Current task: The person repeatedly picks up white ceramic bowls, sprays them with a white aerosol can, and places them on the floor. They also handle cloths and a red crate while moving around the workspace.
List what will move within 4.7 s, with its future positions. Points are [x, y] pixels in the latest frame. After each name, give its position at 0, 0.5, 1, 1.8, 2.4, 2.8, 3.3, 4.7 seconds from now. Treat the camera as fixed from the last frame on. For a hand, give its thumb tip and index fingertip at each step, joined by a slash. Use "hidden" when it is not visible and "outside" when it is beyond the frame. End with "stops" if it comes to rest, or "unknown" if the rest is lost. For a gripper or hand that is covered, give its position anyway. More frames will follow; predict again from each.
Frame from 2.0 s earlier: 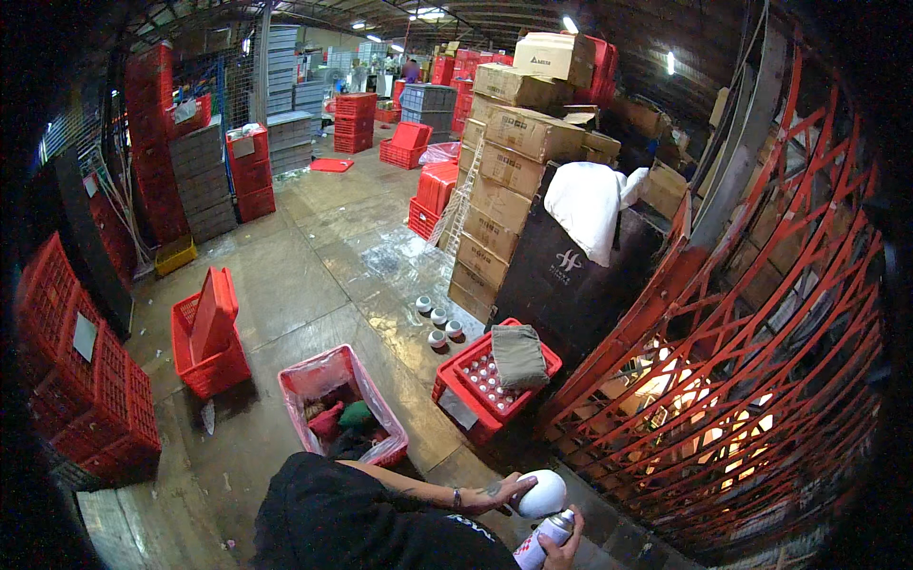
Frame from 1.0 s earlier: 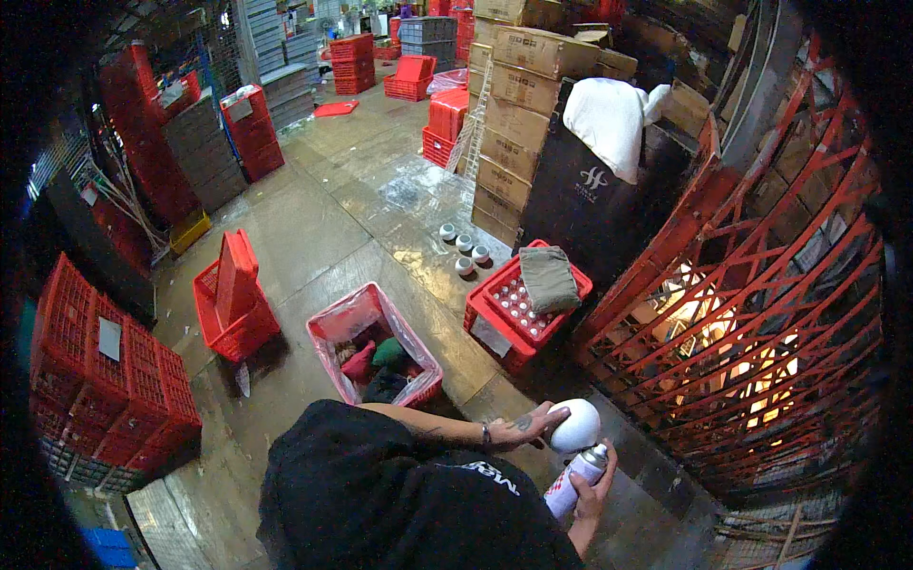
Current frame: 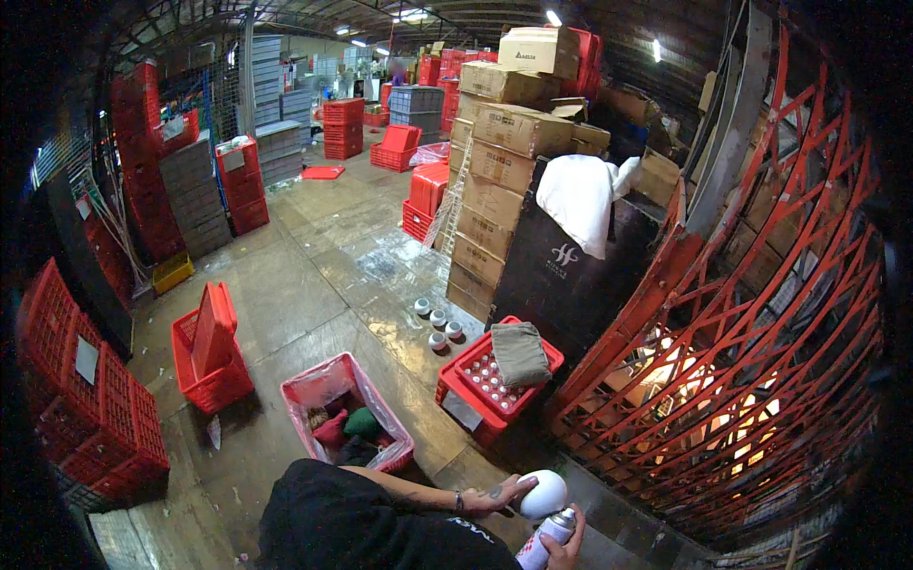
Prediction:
round white ceramic bowl: [541, 493] [539, 491] [544, 492] [545, 500] outside outside outside outside
white aerosol spray paint can: [545, 540] [544, 538] [550, 538] [541, 553] outside outside outside outside
left hand: [533, 479]/[530, 484] [529, 476]/[531, 481] [534, 478]/[533, 485] [535, 481]/[549, 498] outside outside outside outside
right hand: [539, 538]/[572, 509] [539, 536]/[571, 506] [543, 536]/[575, 506] [538, 535]/[578, 512] outside outside outside outside

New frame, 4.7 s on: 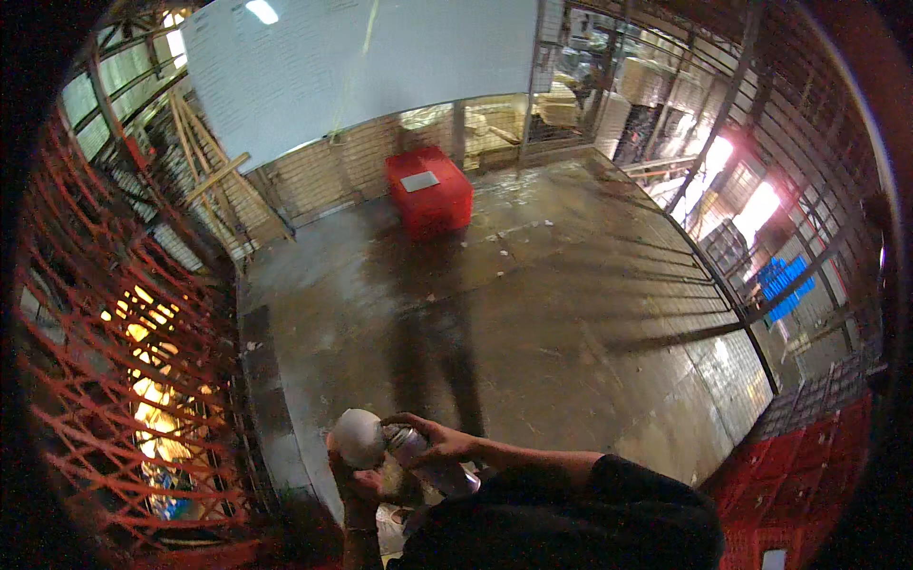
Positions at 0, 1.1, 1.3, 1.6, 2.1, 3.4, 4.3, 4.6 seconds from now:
round white ceramic bowl: [358, 437] [294, 550] [281, 530] [256, 532] [250, 547] [245, 569] [247, 477] [251, 441]
white aerosol spray paint can: [432, 462] [335, 509] [327, 498] [333, 397] [345, 380] [318, 463] [356, 443] [388, 393]
left hand: [328, 452]/[354, 432] [286, 569]/[284, 544] [273, 553]/[277, 519] [259, 559]/[255, 525] outside/[253, 540] [270, 564]/[280, 569] [256, 500]/[244, 474] [270, 476]/[247, 442]
right hand: [409, 463]/[385, 422] [334, 517]/[288, 505] [322, 504]/[275, 487] [312, 358]/[290, 380] [326, 362]/[315, 380] [290, 441]/[279, 452] [349, 407]/[284, 391] [376, 359]/[340, 333]

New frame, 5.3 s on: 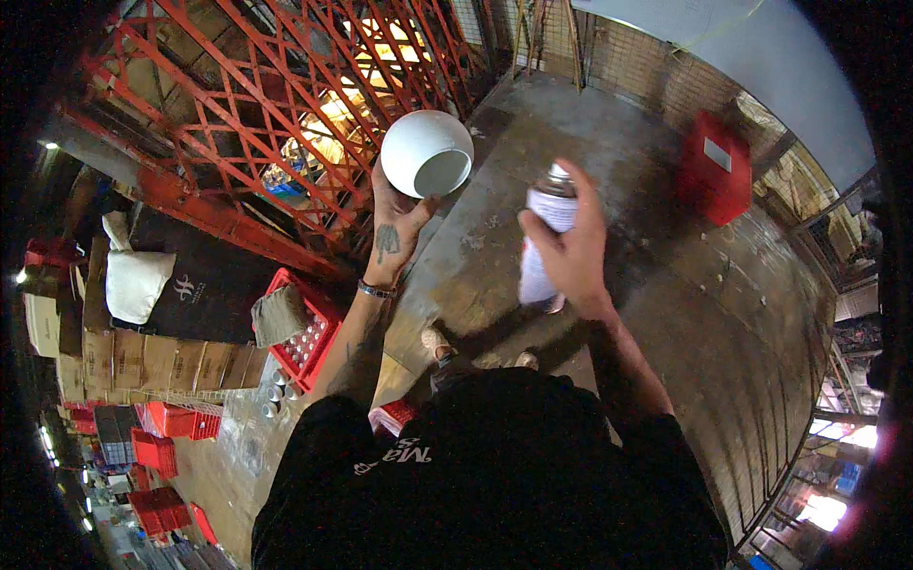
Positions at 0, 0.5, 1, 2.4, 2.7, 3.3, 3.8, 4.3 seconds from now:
round white ceramic bowl: [427, 154] [418, 149] [412, 150] [399, 159] [382, 162] [361, 181] [411, 192] [453, 191]
white aerosol spray paint can: [546, 239] [533, 237] [530, 244] [470, 264] [562, 248] [491, 278] [480, 305] [501, 276]
left hand: [439, 198]/[395, 149] [428, 191]/[384, 146] [425, 190]/[384, 151] [380, 207]/[383, 149] [385, 207]/[324, 156] [387, 218]/[301, 185] [431, 228]/[337, 189] [479, 229]/[403, 202]
right hand: [522, 220]/[554, 166] [507, 215]/[540, 161] [511, 211]/[549, 162] [438, 261]/[467, 149] [539, 208]/[581, 154] [466, 260]/[488, 161] [492, 272]/[461, 177] [523, 220]/[493, 154]

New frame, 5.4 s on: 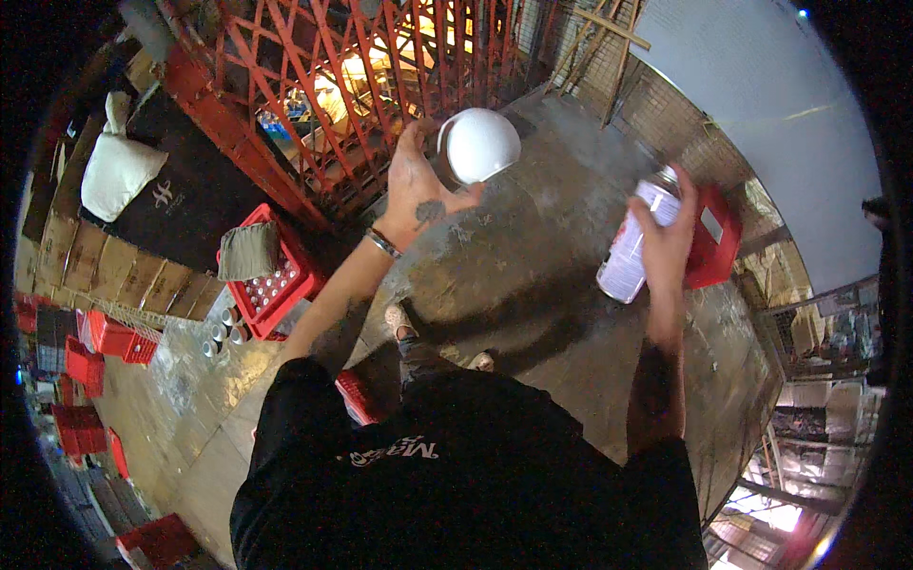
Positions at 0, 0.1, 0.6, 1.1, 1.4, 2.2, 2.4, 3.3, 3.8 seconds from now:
round white ceramic bowl: [478, 145] [477, 136] [500, 115] [507, 108] [507, 102] [512, 101] [486, 88] [479, 114] [472, 112]
white aerosol spray paint can: [638, 238] [604, 235] [551, 230] [553, 232] [616, 218] [584, 197] [593, 218] [580, 217] [583, 213]
left hand: [477, 182]/[428, 124] [470, 172]/[432, 114] [474, 146]/[486, 95] [477, 139]/[495, 101] [479, 133]/[498, 81] [486, 125]/[501, 57] [484, 103]/[416, 41] [439, 106]/[487, 131] [433, 105]/[480, 128]
right hand: [620, 206]/[651, 167] [584, 208]/[618, 164] [525, 209]/[560, 148] [525, 207]/[556, 140] [596, 181]/[640, 138] [564, 159]/[621, 108] [567, 185]/[626, 140] [554, 191]/[613, 160] [557, 184]/[614, 146]

